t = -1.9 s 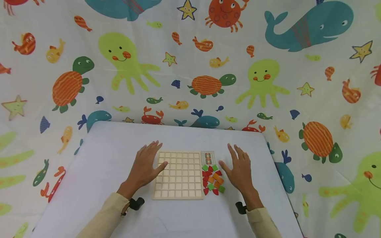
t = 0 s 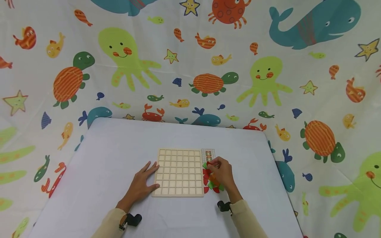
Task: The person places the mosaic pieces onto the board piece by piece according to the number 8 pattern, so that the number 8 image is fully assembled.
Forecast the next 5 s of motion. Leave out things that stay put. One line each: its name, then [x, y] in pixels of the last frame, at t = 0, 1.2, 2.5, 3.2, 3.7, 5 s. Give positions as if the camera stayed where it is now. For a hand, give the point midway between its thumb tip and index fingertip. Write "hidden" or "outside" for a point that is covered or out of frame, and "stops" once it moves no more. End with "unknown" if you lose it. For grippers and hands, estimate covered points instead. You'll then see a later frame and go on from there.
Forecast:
red quarter-circle mosaic piece: [209, 163] [173, 159] stops
orange square mosaic piece: [212, 178] [212, 178] [212, 178] [212, 171] [188, 160] [180, 157]
right hand: [206, 166] [172, 158] [213, 171] [208, 169] [185, 160] [194, 159]

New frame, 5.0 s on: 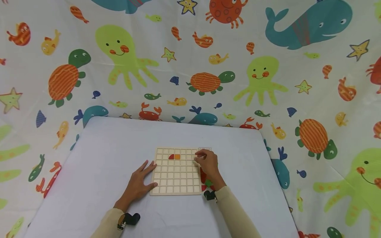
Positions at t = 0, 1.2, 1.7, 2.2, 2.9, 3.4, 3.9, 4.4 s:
red quarter-circle mosaic piece: hidden [199, 159] [184, 156] stops
green square mosaic piece: [203, 164] [203, 164] [203, 164] [203, 164] [203, 164] [203, 161] [193, 158] [173, 160]
right hand: [192, 157] [196, 159] [180, 155] [179, 157] [200, 159] [201, 162] [190, 157] [171, 160]

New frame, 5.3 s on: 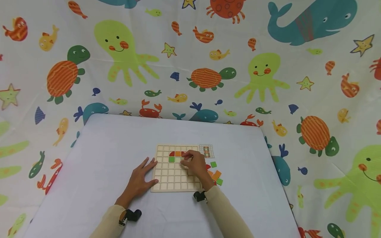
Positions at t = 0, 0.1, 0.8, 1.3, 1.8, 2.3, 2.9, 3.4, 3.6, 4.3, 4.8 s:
green square mosaic piece: [213, 165] [213, 165] [214, 164] [214, 164] [208, 163] [187, 160] [183, 160] stops
red quarter-circle mosaic piece: [208, 167] [208, 167] [208, 167] [208, 167] [208, 167] [208, 167] [208, 167] [207, 166] [207, 166] [207, 165] [198, 161]
right hand: [178, 160] [183, 160] [210, 164] [210, 165] [206, 162] [186, 159] [181, 159] [189, 159] [198, 159] [204, 165] [195, 162]

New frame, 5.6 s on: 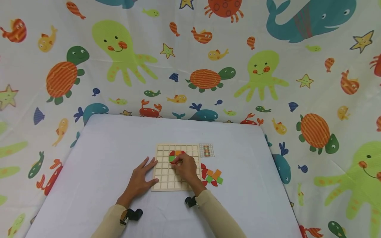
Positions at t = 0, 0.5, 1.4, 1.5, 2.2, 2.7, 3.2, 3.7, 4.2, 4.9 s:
orange square mosaic piece: [210, 173] [210, 173] [210, 173] [210, 173] [210, 173] [210, 173] [211, 170] [191, 164] [179, 163] [178, 164]
right hand: [169, 165] [168, 165] [174, 163] [179, 162] [202, 163] [205, 171] [205, 170] [186, 164] [173, 162] [173, 164]

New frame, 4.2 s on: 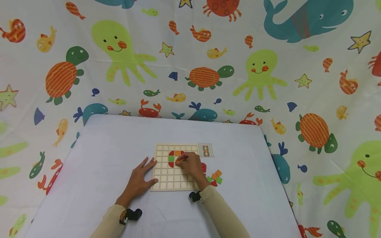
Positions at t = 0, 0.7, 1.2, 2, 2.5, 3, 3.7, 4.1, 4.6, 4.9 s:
red quarter-circle mosaic piece: [204, 165] [204, 165] [203, 165] [203, 165] [200, 161] [185, 162] stops
right hand: [173, 162] [172, 164] [179, 161] [199, 166] [197, 161] [181, 165] [177, 165] [179, 164] [199, 158] [204, 162]

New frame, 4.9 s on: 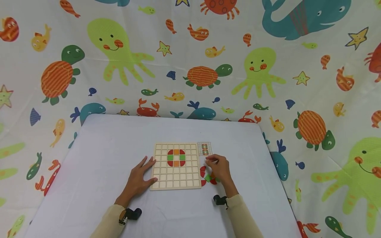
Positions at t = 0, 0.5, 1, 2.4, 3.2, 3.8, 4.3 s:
red quarter-circle mosaic piece: [202, 174] [202, 174] [202, 174] [202, 174] [203, 172] [203, 171] [199, 166]
right hand: [203, 160] [204, 168] [207, 174] [203, 177] [201, 175] [200, 174] [194, 168]

